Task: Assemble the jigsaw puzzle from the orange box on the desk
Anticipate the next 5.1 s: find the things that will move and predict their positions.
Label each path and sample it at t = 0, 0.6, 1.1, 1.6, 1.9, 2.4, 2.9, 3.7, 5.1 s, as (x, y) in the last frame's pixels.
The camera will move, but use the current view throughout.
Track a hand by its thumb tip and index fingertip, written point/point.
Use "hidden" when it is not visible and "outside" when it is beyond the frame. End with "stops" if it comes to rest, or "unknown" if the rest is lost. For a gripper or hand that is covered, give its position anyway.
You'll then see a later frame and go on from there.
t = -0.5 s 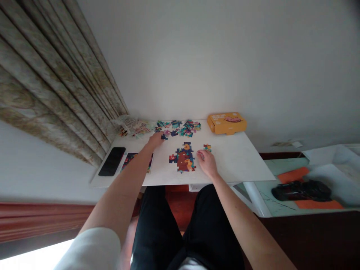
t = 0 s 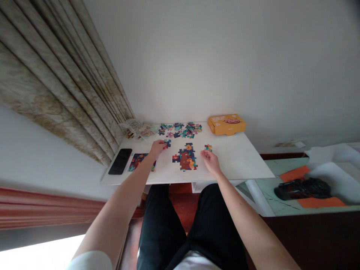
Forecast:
blue jigsaw piece: (167, 143) (203, 162) (204, 156) (202, 156) (202, 155) (201, 156) (199, 154) (199, 157) (207, 152)
left hand: (170, 143)/(167, 145) (189, 162)/(188, 159) (181, 170)/(183, 165) (185, 169)/(186, 160) (184, 167)/(184, 159) (186, 170)/(187, 161) (185, 170)/(187, 161) (185, 170)/(187, 162) (192, 167)/(193, 161)
right hand: (200, 152)/(200, 153) (199, 163)/(199, 159) (202, 158)/(203, 153) (204, 157)/(203, 153) (204, 158)/(203, 154) (203, 158)/(201, 154) (202, 156)/(198, 152) (197, 161)/(198, 153) (205, 153)/(208, 146)

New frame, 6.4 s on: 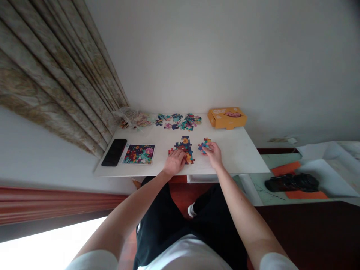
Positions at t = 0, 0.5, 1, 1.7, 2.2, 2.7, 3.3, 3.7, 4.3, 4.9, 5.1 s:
blue jigsaw piece: (201, 148) (200, 146) (196, 145) (195, 150) stops
left hand: (182, 159)/(185, 158) (188, 160)/(190, 156) (190, 161)/(191, 154) (190, 161)/(191, 154) (189, 161)/(191, 154) (189, 161)/(191, 154) (193, 162)/(196, 155) (184, 161)/(185, 152) stops
right hand: (202, 147)/(208, 145) (201, 146)/(205, 146) (196, 143)/(198, 144) (195, 147)/(197, 149) (194, 149)/(198, 152) (195, 148)/(199, 152) (216, 142)/(216, 146) (206, 145)/(207, 145) (189, 124)/(190, 124) (188, 118)/(192, 115) (189, 119)/(193, 116)

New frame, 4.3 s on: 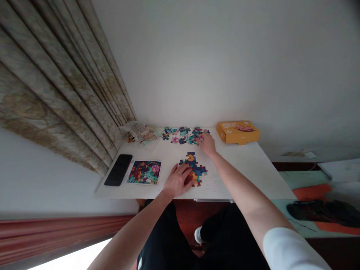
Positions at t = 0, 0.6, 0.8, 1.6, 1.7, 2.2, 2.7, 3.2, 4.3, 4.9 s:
red and teal jigsaw piece: hidden (197, 129) (200, 130) (194, 158) (191, 160) (178, 176) (176, 180) (176, 181) (181, 176) hidden
left hand: (192, 181)/(193, 171) (192, 180)/(193, 171) (191, 180)/(193, 171) (191, 160)/(190, 156) (190, 162)/(190, 158) (177, 178)/(178, 172) (175, 179)/(176, 175) (174, 178)/(178, 174) (178, 178)/(183, 176) (183, 185)/(187, 175)
right hand: (197, 138)/(199, 138) (196, 131)/(200, 128) (197, 132)/(201, 129) (192, 166)/(195, 160) (191, 169)/(193, 163) (190, 176)/(188, 168) (191, 174)/(191, 166) (194, 170)/(194, 165) (192, 173)/(193, 166) (192, 173)/(192, 166)

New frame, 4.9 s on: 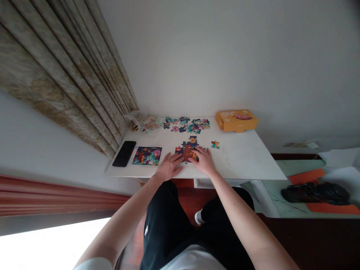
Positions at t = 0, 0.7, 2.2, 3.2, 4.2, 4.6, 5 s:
navy and orange jigsaw piece: hidden hidden hidden (167, 122) (168, 123) (196, 154) (203, 152)
left hand: (182, 167)/(185, 159) (182, 167)/(184, 159) (182, 166)/(184, 157) (169, 126)/(168, 123) (174, 132)/(171, 126) (195, 159)/(196, 153) (199, 159)/(198, 148)

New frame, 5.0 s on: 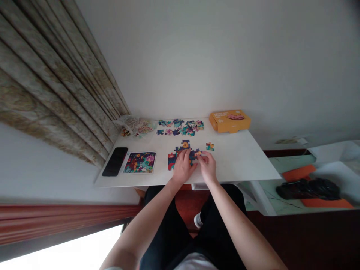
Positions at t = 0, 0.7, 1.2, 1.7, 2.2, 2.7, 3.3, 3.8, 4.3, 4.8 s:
navy and orange jigsaw piece: (198, 155) (197, 146) (194, 148) stops
dark blue and purple jigsaw piece: hidden hidden hidden hidden hidden hidden (185, 126) (174, 126) (170, 149) (171, 150)
left hand: (194, 163)/(193, 152) (198, 166)/(198, 157) (198, 165)/(199, 155) (199, 165)/(198, 155) (187, 135)/(191, 131) (187, 134)/(190, 127) (184, 135)/(186, 129) (179, 129)/(178, 127) (170, 149)/(170, 147) (170, 150)/(171, 148)
right hand: (198, 153)/(201, 152) (196, 146)/(193, 145) (196, 147)/(193, 146) (195, 149)/(193, 149) (204, 153)/(201, 154) (203, 152)/(201, 153) (203, 152)/(201, 153) (201, 152)/(200, 153) (175, 165)/(177, 156) (176, 165)/(177, 156)

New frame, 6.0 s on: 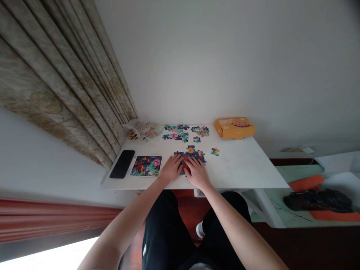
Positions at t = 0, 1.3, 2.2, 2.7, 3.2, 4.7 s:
turquoise and white jigsaw piece: hidden hidden (195, 137) (215, 158) (215, 160) (203, 169)
left hand: (182, 166)/(183, 158) (185, 169)/(187, 162) (184, 168)/(187, 163) (185, 167)/(188, 163) (198, 175)/(199, 168) (198, 178)/(203, 173)
right hand: (185, 168)/(184, 161) (187, 144)/(189, 140) (195, 135)/(198, 135) (214, 160)/(216, 155) (217, 159)/(220, 158) (204, 174)/(200, 168)

